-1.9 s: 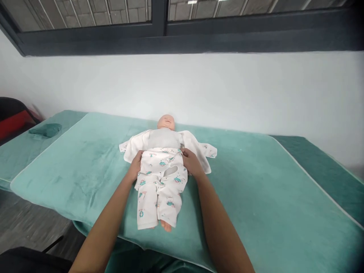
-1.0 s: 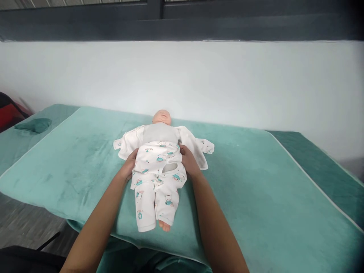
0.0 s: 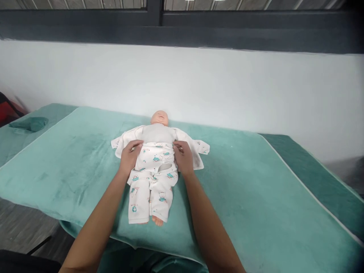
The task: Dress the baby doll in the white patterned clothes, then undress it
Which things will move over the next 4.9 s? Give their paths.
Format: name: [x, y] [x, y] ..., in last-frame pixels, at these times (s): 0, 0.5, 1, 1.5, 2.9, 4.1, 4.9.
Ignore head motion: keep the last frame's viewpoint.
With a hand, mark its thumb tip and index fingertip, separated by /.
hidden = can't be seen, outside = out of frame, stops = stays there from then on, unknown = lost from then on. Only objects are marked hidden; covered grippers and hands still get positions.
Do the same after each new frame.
left hand: [142, 145]/[143, 143] [149, 137]/[146, 138] [142, 134]/[142, 138] [144, 152]/[142, 143] [143, 148]/[145, 142] [143, 148]/[146, 146] [144, 144]/[147, 143]
right hand: [175, 147]/[172, 144] [164, 141]/[168, 143] [170, 136]/[170, 137] [171, 150]/[171, 149] [165, 146]/[163, 144] [164, 147]/[162, 147] [164, 147]/[163, 144]

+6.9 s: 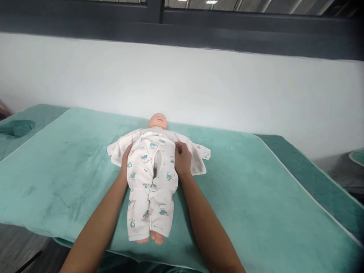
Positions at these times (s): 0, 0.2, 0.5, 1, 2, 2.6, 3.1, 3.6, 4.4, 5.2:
left hand: [137, 151]/[137, 144] [133, 146]/[134, 142] [147, 137]/[148, 136] [152, 135]/[149, 137] [136, 146]/[139, 144] [132, 227]/[136, 221] [134, 239]/[127, 240] [158, 237]/[161, 223] [125, 203]/[129, 199] [143, 169]/[144, 168]
right hand: [177, 148]/[174, 144] [178, 142]/[175, 140] [163, 139]/[165, 139] [170, 136]/[169, 138] [177, 144]/[172, 138] [155, 245]/[139, 231] [148, 255]/[138, 261] [168, 225]/[165, 225] [181, 215]/[175, 216] [163, 171]/[159, 164]

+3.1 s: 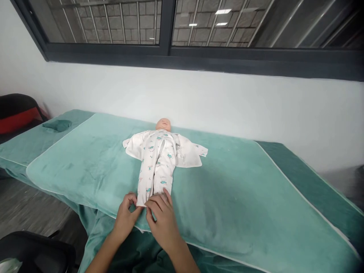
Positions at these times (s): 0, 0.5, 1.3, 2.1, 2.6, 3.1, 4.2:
left hand: [141, 203]/[137, 203] [159, 202]/[162, 192] [137, 178]/[140, 176] [151, 158]/[152, 158] unknown
right hand: [152, 207]/[145, 207] [168, 198]/[165, 197] [178, 190]/[173, 190] [167, 162]/[164, 156] unknown

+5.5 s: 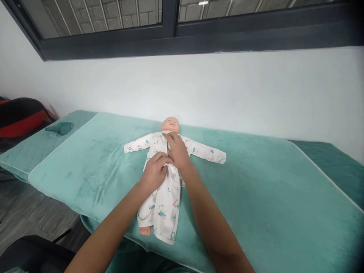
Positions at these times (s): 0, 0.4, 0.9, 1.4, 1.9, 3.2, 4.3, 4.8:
left hand: [163, 164]/[175, 164] [164, 176]/[174, 177] [167, 133]/[168, 133] [170, 129]/[171, 132] [170, 131]/[171, 131] [164, 135]/[170, 134] [167, 140]/[166, 142] [167, 141]/[165, 141]
right hand: [169, 146]/[162, 135] [176, 141]/[173, 135] [172, 138]/[176, 141] [174, 129]/[173, 132] [172, 131]/[170, 131] [169, 137]/[171, 139] [169, 140]/[170, 142] [170, 141]/[169, 143]

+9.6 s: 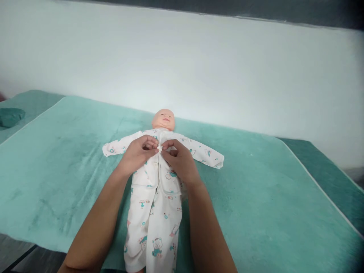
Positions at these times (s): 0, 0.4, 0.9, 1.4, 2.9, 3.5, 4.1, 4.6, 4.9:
left hand: [159, 150]/[157, 145] [157, 153]/[156, 145] [158, 144]/[154, 153] [157, 169]/[153, 171] [160, 166]/[160, 162] [155, 177]/[159, 174] [133, 186]/[135, 179] [127, 190]/[130, 186] [123, 193]/[125, 193]
right hand: [164, 152]/[163, 149] [163, 152]/[162, 149] [166, 146]/[169, 151] [165, 171]/[171, 177] [160, 171]/[163, 166] [162, 168]/[166, 166] [173, 176]/[181, 161] [179, 200]/[174, 192] [186, 210]/[183, 212]

